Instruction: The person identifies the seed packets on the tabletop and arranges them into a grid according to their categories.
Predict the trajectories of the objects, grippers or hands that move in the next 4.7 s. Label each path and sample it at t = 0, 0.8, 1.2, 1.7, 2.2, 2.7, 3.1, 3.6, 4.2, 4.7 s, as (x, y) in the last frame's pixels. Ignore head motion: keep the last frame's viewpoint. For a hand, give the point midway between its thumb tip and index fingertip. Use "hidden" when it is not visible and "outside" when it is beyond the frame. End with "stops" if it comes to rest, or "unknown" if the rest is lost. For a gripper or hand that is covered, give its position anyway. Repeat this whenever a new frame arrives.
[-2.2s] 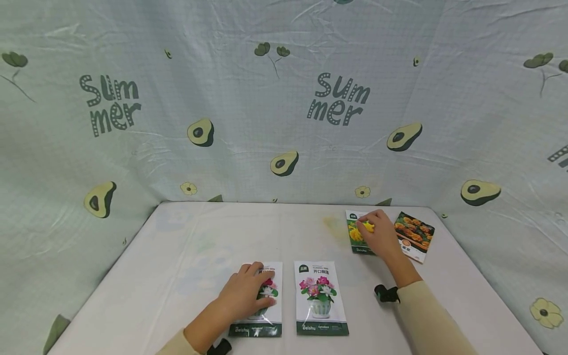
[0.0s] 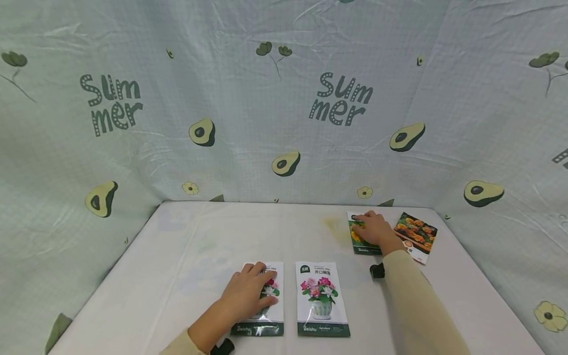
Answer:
yellow marigold seed packet: (369, 233) (367, 235) (366, 235) (364, 232) (361, 232) (358, 232) (355, 231) (353, 231) (349, 231) (347, 231)
right hand: (350, 222) (349, 224) (348, 224) (345, 222) (344, 222) (340, 222) (337, 223) (336, 223) (332, 222) (331, 221)

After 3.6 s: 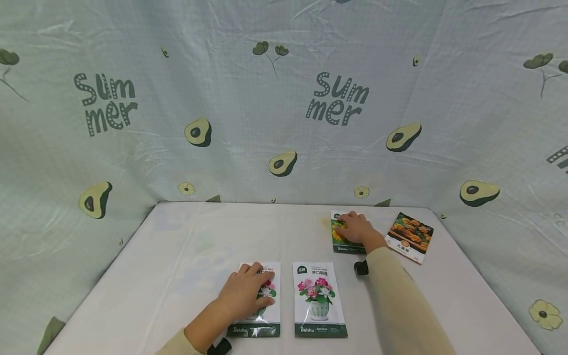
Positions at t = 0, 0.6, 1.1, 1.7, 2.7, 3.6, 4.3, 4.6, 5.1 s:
yellow marigold seed packet: (350, 232) (346, 232) (345, 232) (342, 231) (337, 230) (333, 231) (329, 230) (326, 231) (321, 230)
right hand: (333, 223) (329, 223) (328, 222) (326, 222) (320, 222) (317, 222) (312, 221) (310, 221) (305, 222)

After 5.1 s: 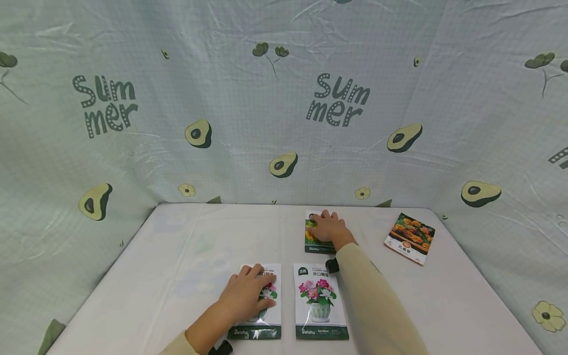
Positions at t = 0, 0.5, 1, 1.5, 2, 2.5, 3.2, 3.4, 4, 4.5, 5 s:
yellow marigold seed packet: (322, 232) (319, 232) (316, 233) (312, 232) (308, 233) (304, 233) (301, 233) (299, 233) (294, 233) (291, 233) (287, 233)
right hand: (305, 223) (302, 223) (299, 224) (296, 224) (292, 225) (288, 225) (284, 226) (283, 226) (279, 226) (277, 226) (273, 226)

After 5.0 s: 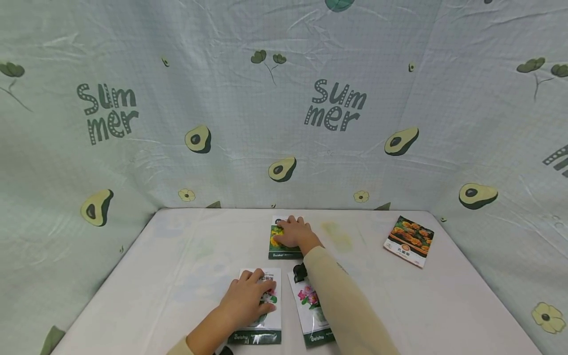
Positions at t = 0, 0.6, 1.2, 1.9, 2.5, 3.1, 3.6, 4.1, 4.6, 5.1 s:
yellow marigold seed packet: (287, 237) (281, 237) (278, 238) (272, 237) (268, 237) stops
right hand: (272, 230) (267, 230) (263, 231) (258, 231) (255, 231) (252, 231) (251, 231) (251, 230) (250, 231) (252, 225)

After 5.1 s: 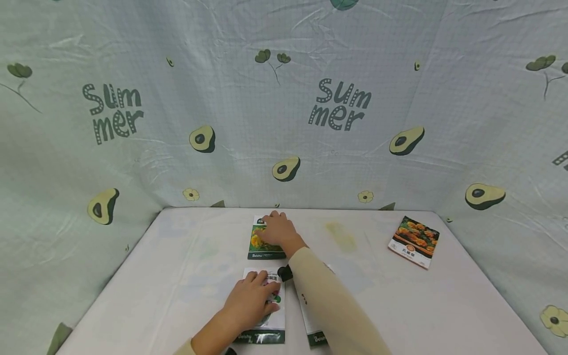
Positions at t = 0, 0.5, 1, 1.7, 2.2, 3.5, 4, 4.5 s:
right hand: (256, 225) (262, 219) (273, 226) (294, 261) (302, 292) (303, 303) (303, 299) (321, 279)

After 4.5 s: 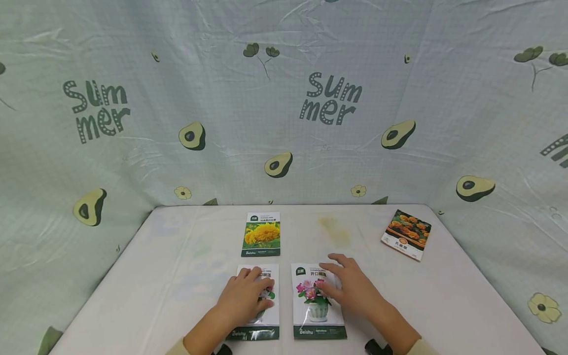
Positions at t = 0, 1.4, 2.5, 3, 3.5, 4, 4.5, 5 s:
right hand: (315, 275) (378, 237) (394, 225) stops

